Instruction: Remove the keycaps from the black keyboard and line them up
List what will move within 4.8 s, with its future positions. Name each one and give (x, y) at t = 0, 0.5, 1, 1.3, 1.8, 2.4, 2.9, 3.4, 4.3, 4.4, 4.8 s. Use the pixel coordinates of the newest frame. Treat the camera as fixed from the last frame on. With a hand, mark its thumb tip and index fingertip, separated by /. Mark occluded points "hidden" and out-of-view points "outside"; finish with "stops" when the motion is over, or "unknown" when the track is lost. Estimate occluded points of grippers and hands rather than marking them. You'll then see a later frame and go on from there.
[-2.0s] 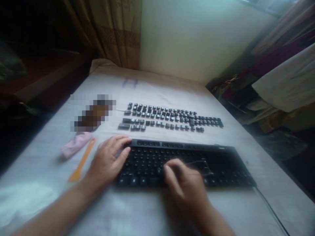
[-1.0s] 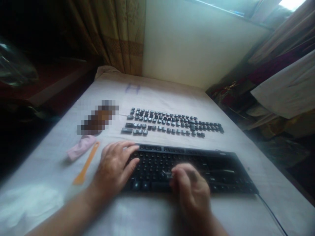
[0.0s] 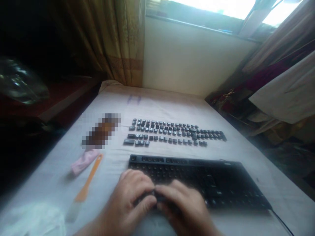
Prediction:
wire keycap puller with black handle: (170, 205) (169, 159) (161, 143) (160, 144) (199, 143) (199, 182) (192, 192) (194, 190) (189, 200) (192, 196) (173, 200)
black keycap: (155, 193) (160, 157) (154, 143) stops
black keycap: hidden hidden hidden hidden hidden hidden (175, 189) (178, 190) (165, 193) (168, 190) (156, 191)
left hand: (153, 199)/(156, 197) (144, 185)/(146, 173) (135, 171)/(140, 167) (135, 170)/(140, 167) (134, 167)/(138, 159) (138, 167)/(138, 155) (139, 168)/(139, 156) (140, 168)/(140, 155) (157, 197)/(156, 193) (155, 196)/(154, 192) (153, 193)/(152, 189)
right hand: (162, 201)/(156, 191) (162, 161)/(159, 159) (156, 146)/(154, 143) (156, 147)/(153, 144) (194, 134)/(183, 143) (186, 178)/(183, 183) (180, 183)/(179, 190) (182, 182)/(180, 194) (174, 189)/(171, 199) (177, 185)/(173, 194) (163, 197)/(156, 190)

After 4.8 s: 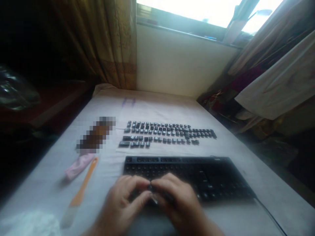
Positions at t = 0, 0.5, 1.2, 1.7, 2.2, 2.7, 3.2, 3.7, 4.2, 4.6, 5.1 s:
wire keycap puller with black handle: (166, 195) (168, 146) (162, 145) (196, 142) (197, 173) (189, 184) (187, 192) (191, 189) (200, 190) (189, 207) (182, 218)
black keycap: (151, 188) (159, 144) (154, 145) stops
black keycap: hidden hidden hidden hidden hidden (176, 185) (174, 186) (175, 186) (175, 183) (163, 192) (158, 194)
left hand: (148, 191)/(148, 187) (135, 175)/(139, 169) (130, 171)/(137, 167) (133, 168)/(136, 162) (131, 163)/(132, 157) (132, 164)/(134, 158) (134, 166)/(135, 157) (135, 166)/(136, 158) (137, 170)/(140, 162) (162, 198)/(160, 201) (154, 194)/(153, 201)
right hand: (157, 193)/(151, 187) (162, 147)/(159, 144) (157, 148)/(153, 143) (193, 132)/(183, 147) (185, 180)/(181, 173) (179, 186)/(178, 183) (181, 191)/(178, 188) (184, 188)/(180, 186) (186, 187)/(182, 184) (173, 200)/(171, 195) (169, 204)/(163, 204)

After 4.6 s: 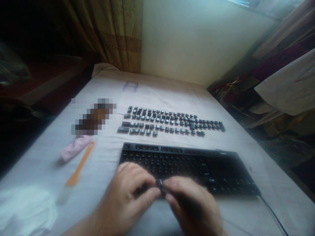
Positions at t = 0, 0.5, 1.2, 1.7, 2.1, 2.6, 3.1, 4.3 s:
wire keycap puller with black handle: (188, 204) (179, 214) (176, 203) (176, 139) (169, 138) (171, 138) (209, 155) (194, 189)
black keycap: (160, 184) (155, 185) (154, 181) (163, 133) (160, 134) stops
left hand: (158, 189)/(155, 192) (150, 183)/(148, 190) (150, 182)/(148, 190) (132, 161)/(136, 161) (131, 161)/(135, 161) (131, 161)/(135, 160) (132, 157)/(135, 157) (133, 158)/(136, 151)
right hand: (170, 193)/(169, 189) (165, 197)/(159, 196) (160, 187)/(155, 182) (167, 135)/(164, 132) (163, 136)/(161, 133) (165, 136)/(163, 131) (199, 155)/(196, 155) (185, 182)/(183, 180)

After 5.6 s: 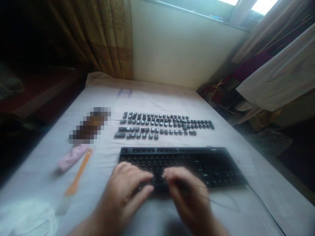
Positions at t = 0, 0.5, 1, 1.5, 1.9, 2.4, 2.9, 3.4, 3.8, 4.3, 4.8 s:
wire keycap puller with black handle: (182, 185) (169, 189) (172, 141) (167, 137) (179, 137) (215, 155) (206, 167) (197, 181) (200, 174) (205, 187) (192, 198)
black keycap: (164, 177) (154, 181) (163, 138) (161, 137) stops
black keycap: hidden hidden hidden hidden hidden hidden hidden (184, 176) (184, 175) (180, 179) (166, 185)
left hand: (148, 186)/(152, 179) (148, 187)/(153, 176) (131, 170)/(136, 161) (131, 168)/(136, 160) (129, 168)/(135, 159) (129, 161)/(131, 152) (129, 159)/(129, 152) (129, 159)/(129, 152) (132, 161)/(134, 153) (159, 184)/(159, 175) (163, 186)/(161, 190)
right hand: (173, 180)/(168, 180) (161, 186)/(156, 179) (167, 140)/(163, 136) (163, 138)/(160, 135) (171, 134)/(169, 131) (207, 155)/(196, 157) (194, 165)/(192, 168) (187, 175)/(184, 178) (189, 171)/(187, 176) (186, 181)/(183, 185) (172, 189)/(169, 194)

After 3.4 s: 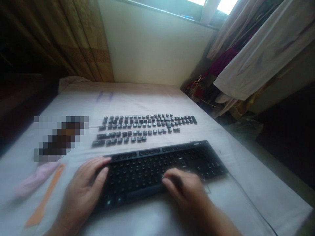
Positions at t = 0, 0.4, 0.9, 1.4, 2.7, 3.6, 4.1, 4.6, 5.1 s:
wire keycap puller with black handle: (177, 181) (180, 173) (179, 188) (166, 203) (156, 175) (154, 138) (194, 136) (163, 137) (156, 137)
black keycap: (163, 178) (164, 177) (153, 185) (142, 192) (149, 176) (148, 138) stops
left hand: (105, 170)/(107, 161) (108, 171)/(112, 162) (135, 193)/(135, 183) (141, 193)/(141, 197) (105, 167)/(107, 165) stops
right hand: (167, 176)/(165, 180) (169, 171)/(168, 177) (162, 185)/(159, 190) (146, 197)/(144, 203) (154, 181)/(151, 176) (149, 140)/(148, 137) (194, 126)/(183, 142) (159, 138)/(153, 136) (155, 141)/(149, 135)

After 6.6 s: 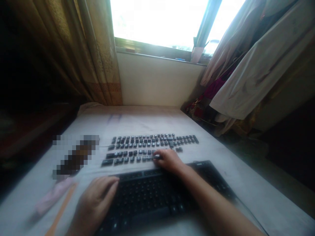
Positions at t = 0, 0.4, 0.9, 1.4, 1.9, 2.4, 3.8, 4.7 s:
wire keycap puller with black handle: (159, 157) (180, 148) (192, 183) (189, 196) (198, 187) (194, 208) (161, 214) (164, 156)
black keycap: hidden hidden hidden (177, 198) (179, 198) (168, 202) (149, 205) (158, 157)
left hand: (116, 184)/(117, 182) (116, 184)/(117, 182) (117, 184)/(117, 181) (117, 184)/(118, 182) (118, 185)/(119, 181) (154, 214)/(154, 204) (150, 208)/(145, 216) (113, 174)/(113, 175)
right hand: (155, 161)/(153, 156) (176, 141)/(168, 153) (180, 182)/(181, 186) (179, 192)/(178, 198) (186, 181)/(183, 192) (180, 199)/(176, 209) (156, 207)/(149, 202) (159, 159)/(158, 155)

